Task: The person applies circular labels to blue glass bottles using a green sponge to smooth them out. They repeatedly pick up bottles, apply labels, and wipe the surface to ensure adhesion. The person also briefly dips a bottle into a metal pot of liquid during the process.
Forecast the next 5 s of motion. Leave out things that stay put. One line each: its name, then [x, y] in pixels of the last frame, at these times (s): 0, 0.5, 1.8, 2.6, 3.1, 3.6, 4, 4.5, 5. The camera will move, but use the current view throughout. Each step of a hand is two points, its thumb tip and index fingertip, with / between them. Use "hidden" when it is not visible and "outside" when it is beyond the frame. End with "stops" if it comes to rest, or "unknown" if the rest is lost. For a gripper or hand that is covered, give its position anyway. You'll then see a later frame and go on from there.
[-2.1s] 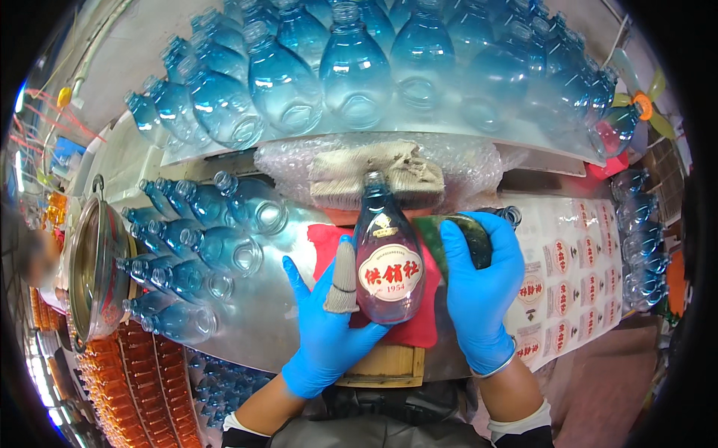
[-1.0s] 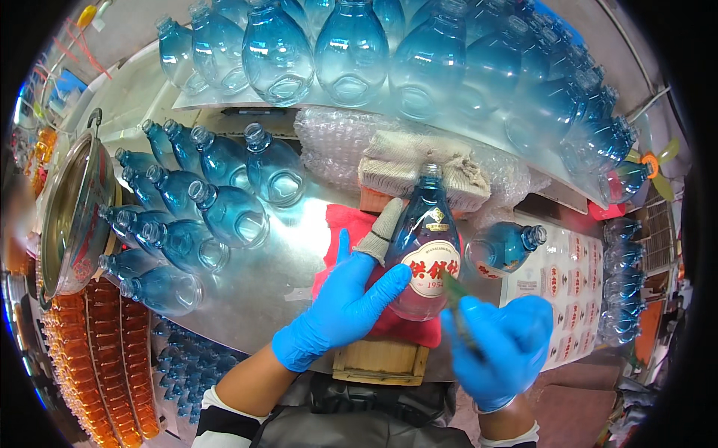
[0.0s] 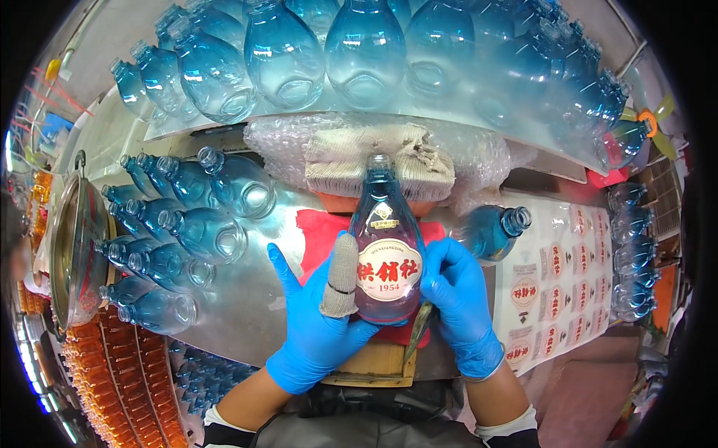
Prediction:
blue glass bottle with label: [386, 246] [382, 246] [402, 244] [393, 247] [387, 247] [380, 245] stops
flat green scraper sponge: [420, 327] [441, 322] [457, 313] [412, 347] [418, 344] [459, 293] [434, 308] [440, 310] [450, 309]
left hand: [389, 312]/[352, 235] [387, 311]/[332, 231] [389, 313]/[352, 249] [391, 316]/[351, 239] [379, 312]/[361, 262] [374, 311]/[335, 251] [370, 313]/[347, 264] [359, 317]/[389, 276] [389, 309]/[339, 230]
right hand: [411, 272]/[429, 271] [411, 280]/[425, 256] [476, 239]/[433, 243] [421, 355]/[402, 347] [434, 351]/[424, 351] [440, 294]/[479, 265] [424, 304]/[462, 280] [442, 302]/[464, 282] [449, 301]/[470, 274]

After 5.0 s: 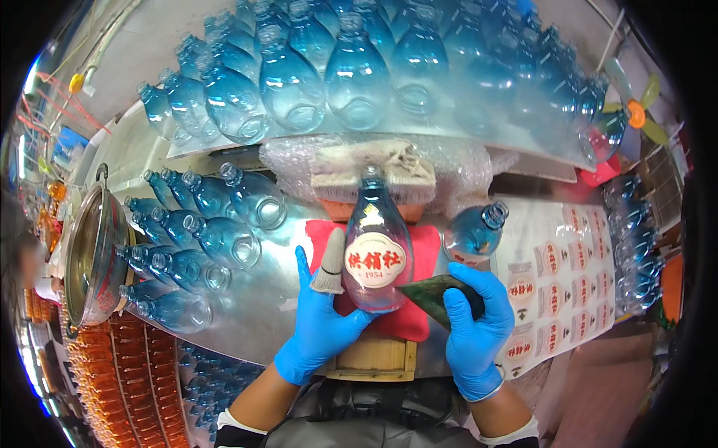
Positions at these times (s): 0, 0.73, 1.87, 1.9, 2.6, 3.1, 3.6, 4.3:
flat green scraper sponge: [440, 298] [433, 212] [459, 244] [462, 250] [392, 334] [435, 297] [436, 330] [419, 333]
left hand: [386, 305]/[338, 233] [395, 310]/[365, 234] [384, 303]/[340, 231] [384, 304]/[337, 232] [385, 308]/[303, 235] [375, 310]/[298, 227] [376, 313]/[291, 228] [384, 315]/[321, 233]
right hand: [439, 292]/[455, 264] [428, 217]/[424, 183] [448, 244]/[472, 217] [449, 251]/[475, 225] [402, 355]/[394, 357] [438, 324]/[438, 326] [446, 340]/[441, 351] [427, 348]/[419, 342]

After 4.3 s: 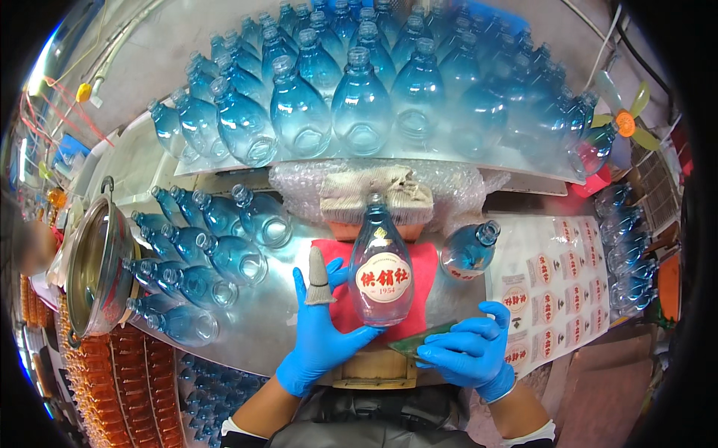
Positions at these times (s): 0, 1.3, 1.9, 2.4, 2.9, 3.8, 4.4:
blue glass bottle with label: [380, 264] [308, 267] [529, 424] [546, 373] [544, 368] hidden hidden
flat green scraper sponge: [420, 342] hidden [515, 445] [535, 384] [537, 376] hidden hidden
left hand: [387, 326]/[328, 251] [281, 245]/[298, 214] [453, 251]/[428, 176] unknown
right hand: [427, 355]/[419, 349] [342, 288]/[345, 257] [536, 428]/[536, 428] [550, 378]/[551, 380] [551, 370]/[550, 374] [412, 231]/[411, 209] [424, 194]/[425, 176]

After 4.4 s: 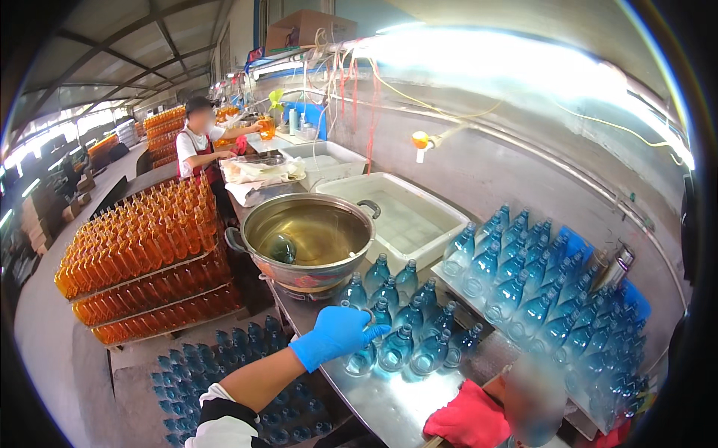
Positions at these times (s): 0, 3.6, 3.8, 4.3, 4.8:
blue glass bottle: [347, 317] hidden [325, 219] hidden hidden
blue glass bottle: [280, 249] [291, 206] [293, 204] [267, 185] [363, 291]
left hand: [384, 332]/[365, 332] [295, 192]/[300, 198] [294, 188]/[298, 189] [299, 212]/[300, 201] unknown

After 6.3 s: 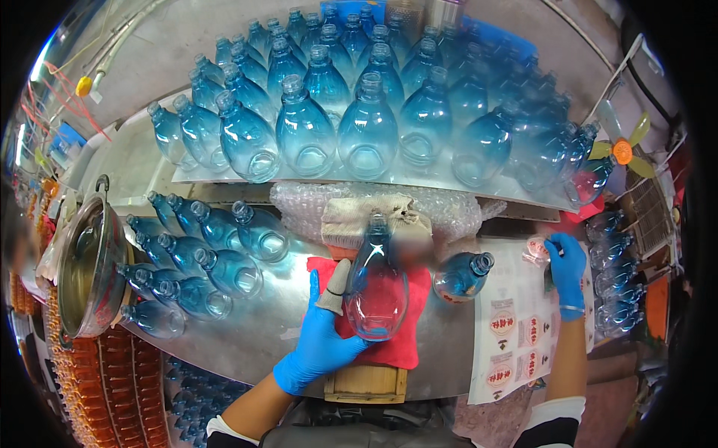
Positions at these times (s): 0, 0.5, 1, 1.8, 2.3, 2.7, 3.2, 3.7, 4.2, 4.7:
flat green scraper sponge: [549, 280] [491, 370] [426, 339] [409, 360] [404, 363] [411, 359] [416, 362] [415, 361] [444, 341] [425, 330]
round red and white label: [537, 251] [453, 356] [386, 311] [381, 305] [380, 296] [385, 290] [387, 285] stops
left hand: [386, 335]/[353, 265] [379, 332]/[348, 255] [384, 330]/[361, 256] [377, 274]/[377, 255] [374, 274]/[376, 252] [373, 315]/[361, 255] [368, 323]/[354, 248] [366, 318]/[353, 250] stops
right hand: [549, 246]/[554, 243] [467, 336]/[467, 325] [394, 289]/[393, 277] [383, 323]/[408, 265] [386, 320]/[415, 259] [388, 315]/[414, 256] [399, 318]/[415, 264] [396, 313]/[415, 261] [454, 309]/[442, 302] [432, 316]/[440, 311]

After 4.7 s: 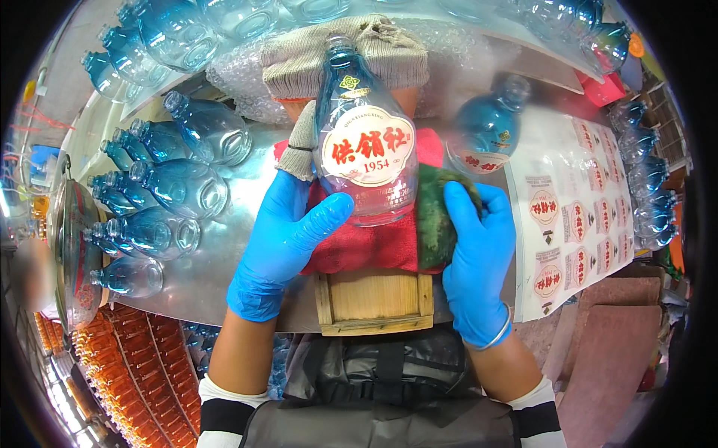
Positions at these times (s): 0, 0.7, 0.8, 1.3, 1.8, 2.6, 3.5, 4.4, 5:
flat green scraper sponge: [444, 215] [359, 251] [380, 242] [441, 214] [401, 221] [440, 261] [462, 218] [456, 224] [408, 274]
round red and white label: [368, 146] [375, 151] [376, 152] [366, 159] [368, 163] [374, 166] [386, 164] [374, 164] [372, 179]
left hand: [353, 203]/[314, 118] [276, 159]/[318, 126] [286, 164]/[319, 130] [345, 197]/[311, 107] [333, 208]/[314, 130] [350, 209]/[321, 140] [352, 210]/[325, 157] [355, 132]/[352, 114] [357, 110]/[364, 118]
right hand: [450, 192]/[461, 186] [375, 295]/[332, 281] [380, 296]/[340, 278] [456, 251]/[437, 249] [415, 273]/[375, 277] [403, 189]/[420, 198] [451, 223]/[463, 212] [436, 210]/[444, 187] [355, 214]/[389, 136]

